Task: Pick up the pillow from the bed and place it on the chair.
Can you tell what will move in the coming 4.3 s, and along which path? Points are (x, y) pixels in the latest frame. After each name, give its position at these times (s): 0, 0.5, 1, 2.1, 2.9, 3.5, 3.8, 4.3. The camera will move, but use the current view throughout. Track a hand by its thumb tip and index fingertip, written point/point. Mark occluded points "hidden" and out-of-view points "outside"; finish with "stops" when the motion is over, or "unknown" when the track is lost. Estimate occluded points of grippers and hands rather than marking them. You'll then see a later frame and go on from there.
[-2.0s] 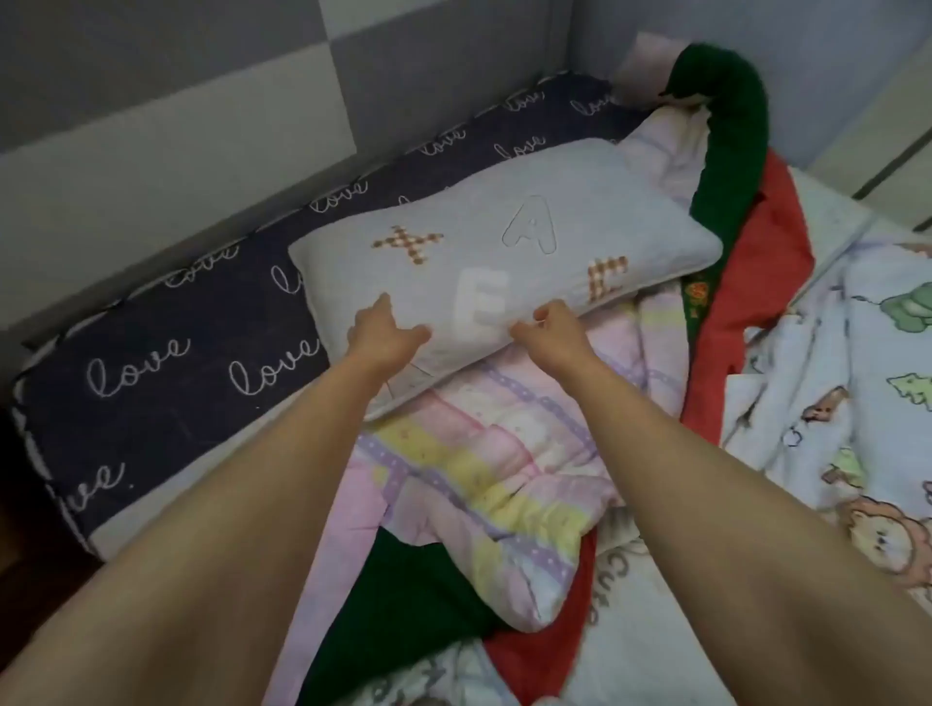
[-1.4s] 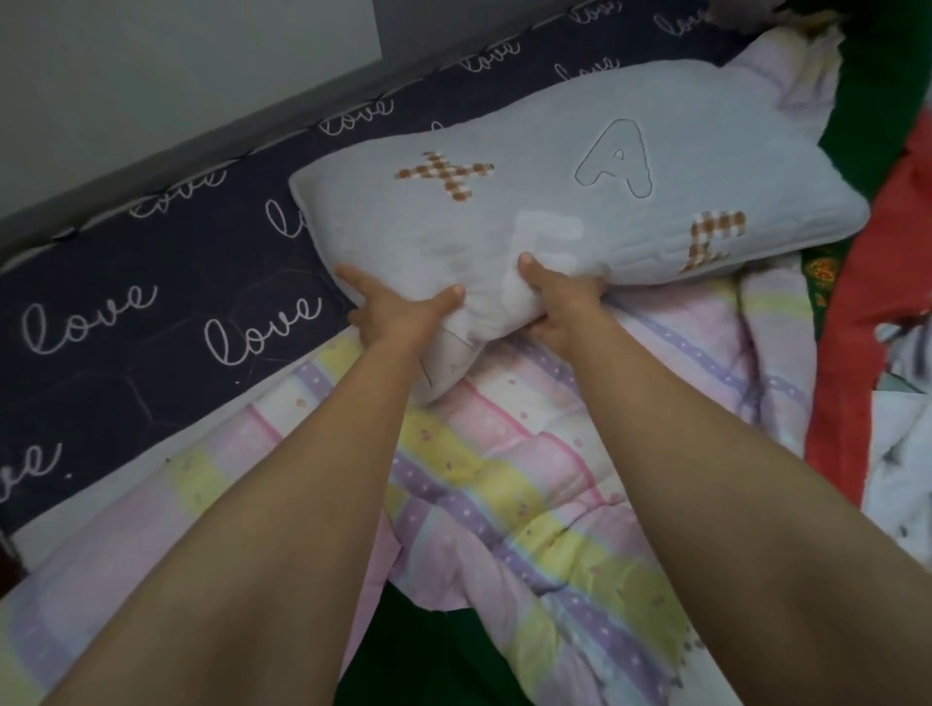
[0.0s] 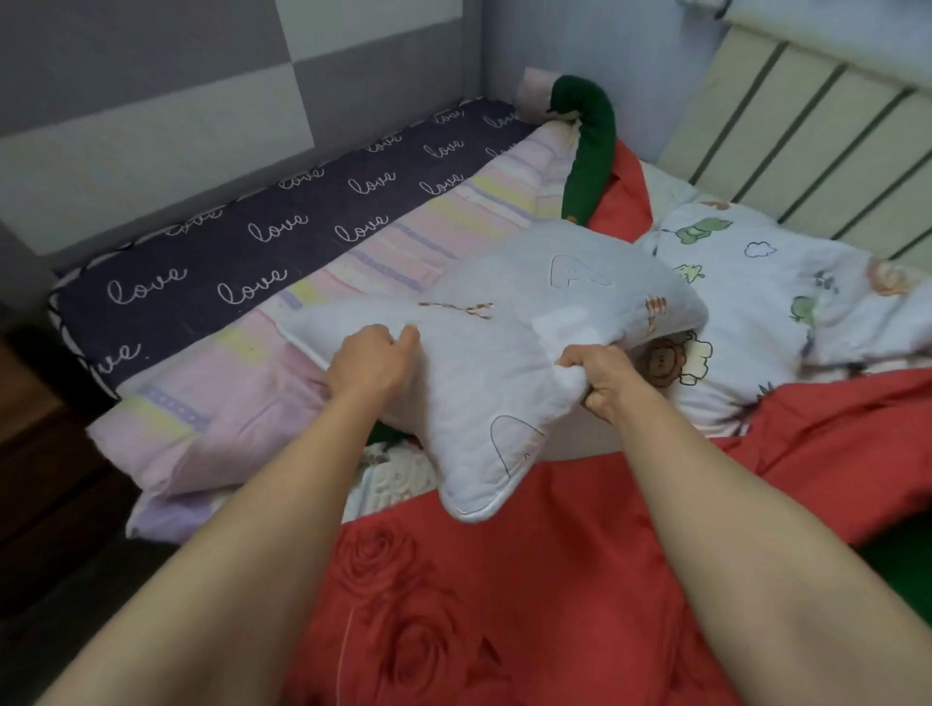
white quilted pillow with letters: (502, 335) (502, 335) (502, 340) outside hidden hidden hidden hidden
left hand: (405, 321)/(392, 356) (462, 307)/(441, 291) (484, 311)/(438, 290) outside/(898, 386) unknown
right hand: (556, 369)/(557, 351) (550, 398)/(548, 392) (536, 387)/(553, 377) outside unknown

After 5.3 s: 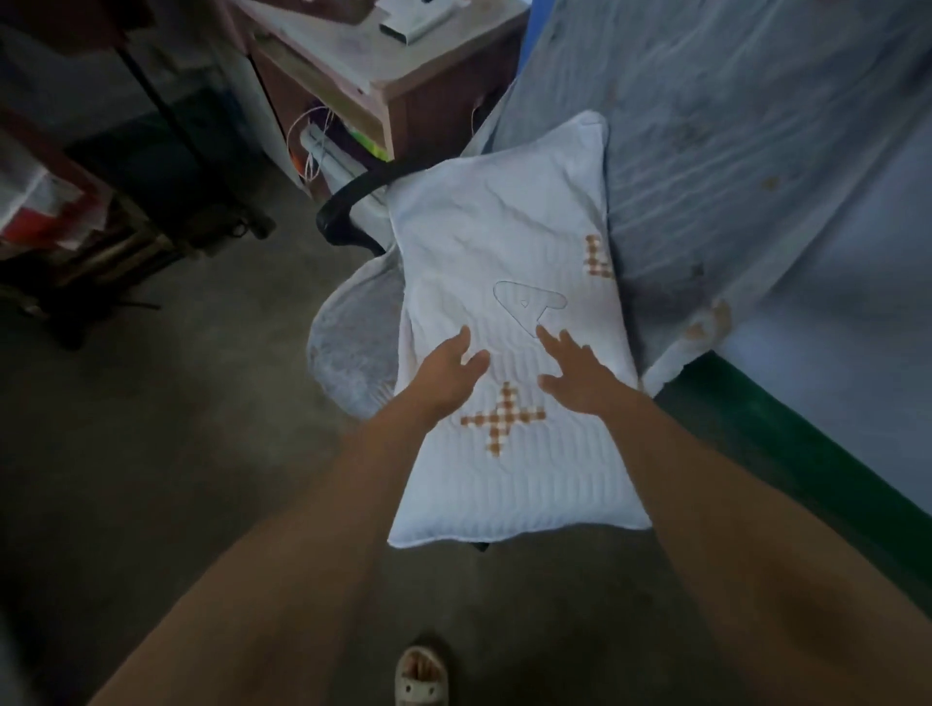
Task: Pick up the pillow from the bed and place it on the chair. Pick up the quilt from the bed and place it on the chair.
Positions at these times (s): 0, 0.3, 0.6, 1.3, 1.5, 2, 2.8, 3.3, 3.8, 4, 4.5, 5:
white quilted pillow with letters: (513, 335) (506, 335) (510, 338) (438, 348) (438, 348) (438, 348) hidden hidden hidden hidden hidden hidden
left hand: (486, 345)/(466, 322) (464, 355)/(448, 330) (453, 377)/(440, 349) (15, 386)/(66, 376) outside unknown
right hand: (537, 376)/(539, 325) (497, 380)/(504, 329) (468, 424)/(477, 389) (202, 358)/(216, 367) outside unknown

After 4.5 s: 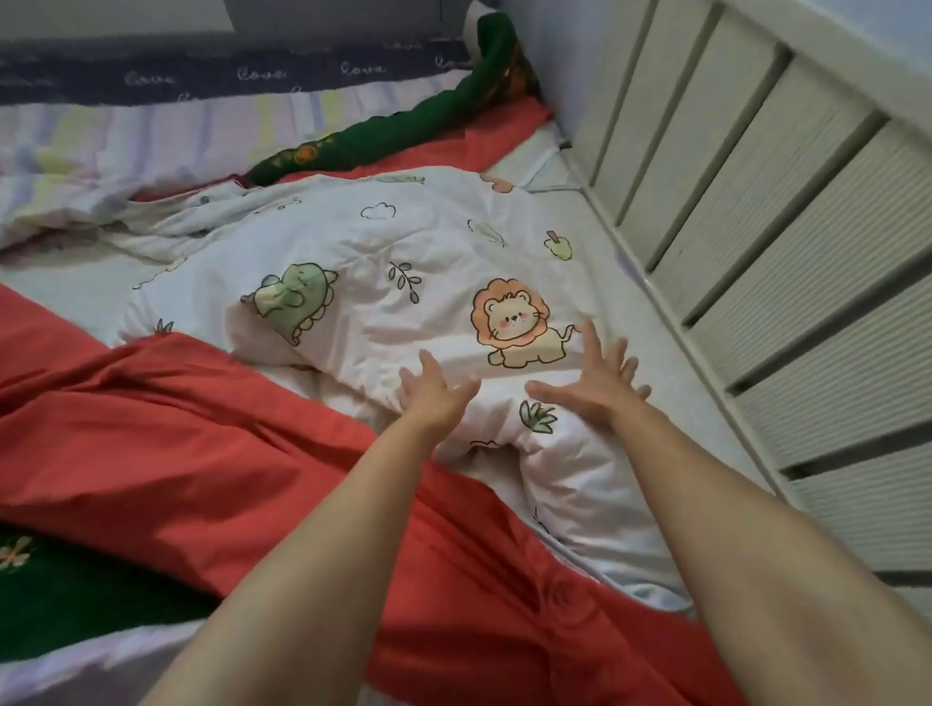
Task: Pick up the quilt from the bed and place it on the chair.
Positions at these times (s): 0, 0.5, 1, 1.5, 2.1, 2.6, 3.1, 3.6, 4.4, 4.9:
white cartoon animal quilt: (400, 291) (388, 306) (307, 326) hidden outside outside (123, 612) (98, 628) hidden hidden
left hand: (477, 375)/(422, 347) (442, 411)/(408, 373) (8, 385)/(37, 258) unknown
right hand: (522, 392)/(591, 319) (466, 418)/(460, 386) (70, 415)/outside unknown

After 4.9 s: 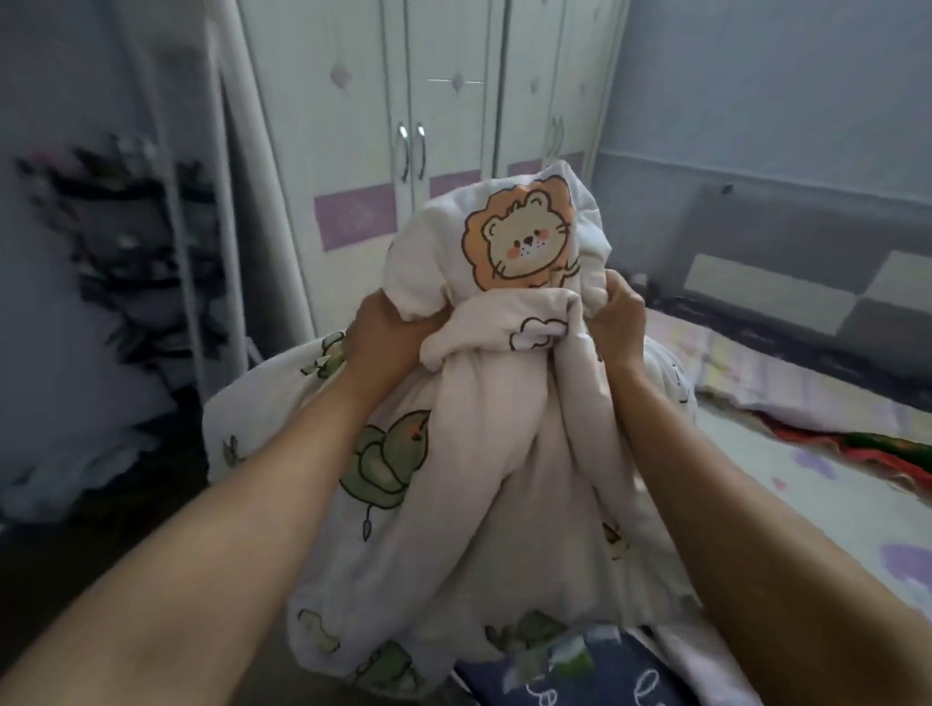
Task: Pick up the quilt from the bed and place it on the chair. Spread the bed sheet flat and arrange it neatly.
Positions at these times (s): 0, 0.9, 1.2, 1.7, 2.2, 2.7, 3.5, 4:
white cartoon animal quilt: (473, 429) hidden hidden hidden hidden hidden outside hidden

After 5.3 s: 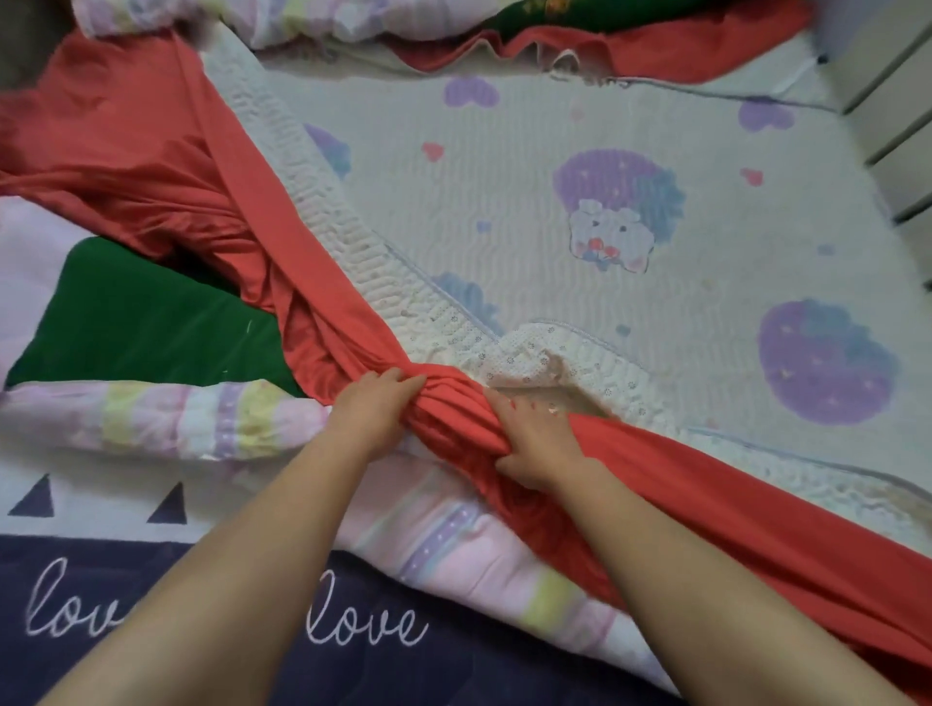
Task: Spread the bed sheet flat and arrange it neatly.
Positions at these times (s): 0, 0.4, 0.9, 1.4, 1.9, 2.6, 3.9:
red bed sheet: (444, 408) (479, 348) (486, 297) (453, 320) stops
green mattress pad with pastel striped underside: (240, 386) (240, 386) (240, 386) (377, 487) (277, 620) (258, 667) outside
left hand: (400, 419)/(426, 368) (438, 306)/(427, 319) (495, 404)/(477, 362) (368, 493)/(367, 468) outside/(121, 699) outside outside
right hand: (501, 459)/(487, 389) (562, 349)/(551, 338) (540, 378)/(524, 344) (435, 502)/(444, 476) outside outside outside

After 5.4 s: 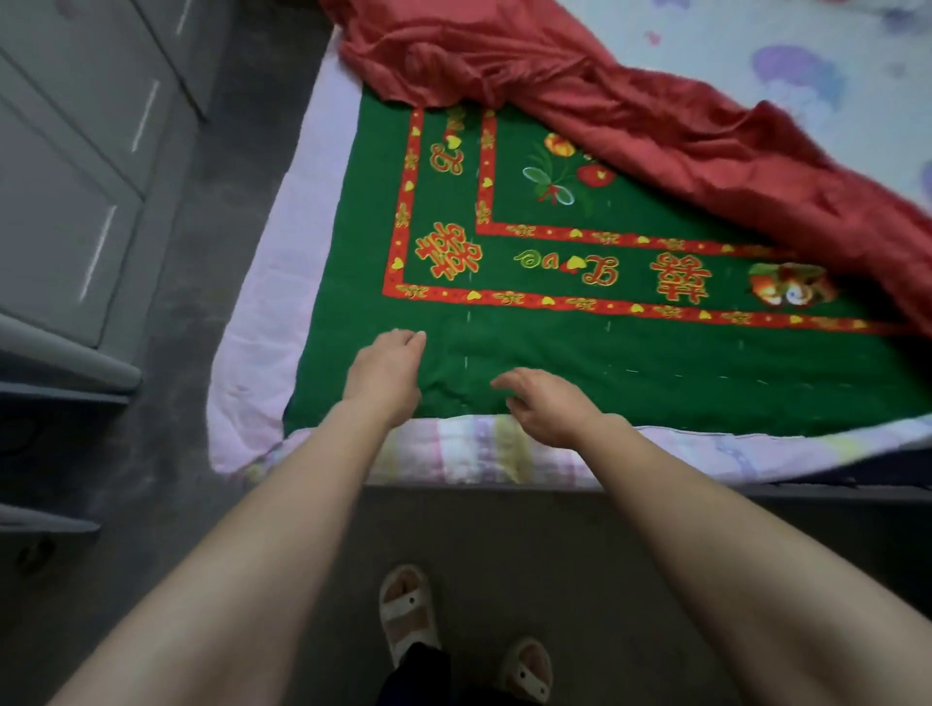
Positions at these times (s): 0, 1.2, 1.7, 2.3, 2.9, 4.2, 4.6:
red bed sheet: (684, 138) (684, 138) outside outside outside outside outside
green mattress pad with pastel striped underside: (597, 306) (708, 348) (730, 331) (822, 413) (822, 413) (786, 391) (779, 384)
left hand: (395, 377)/(416, 325) (912, 471)/(900, 468) outside outside outside outside outside
right hand: (513, 395)/(493, 379) outside outside outside outside outside outside

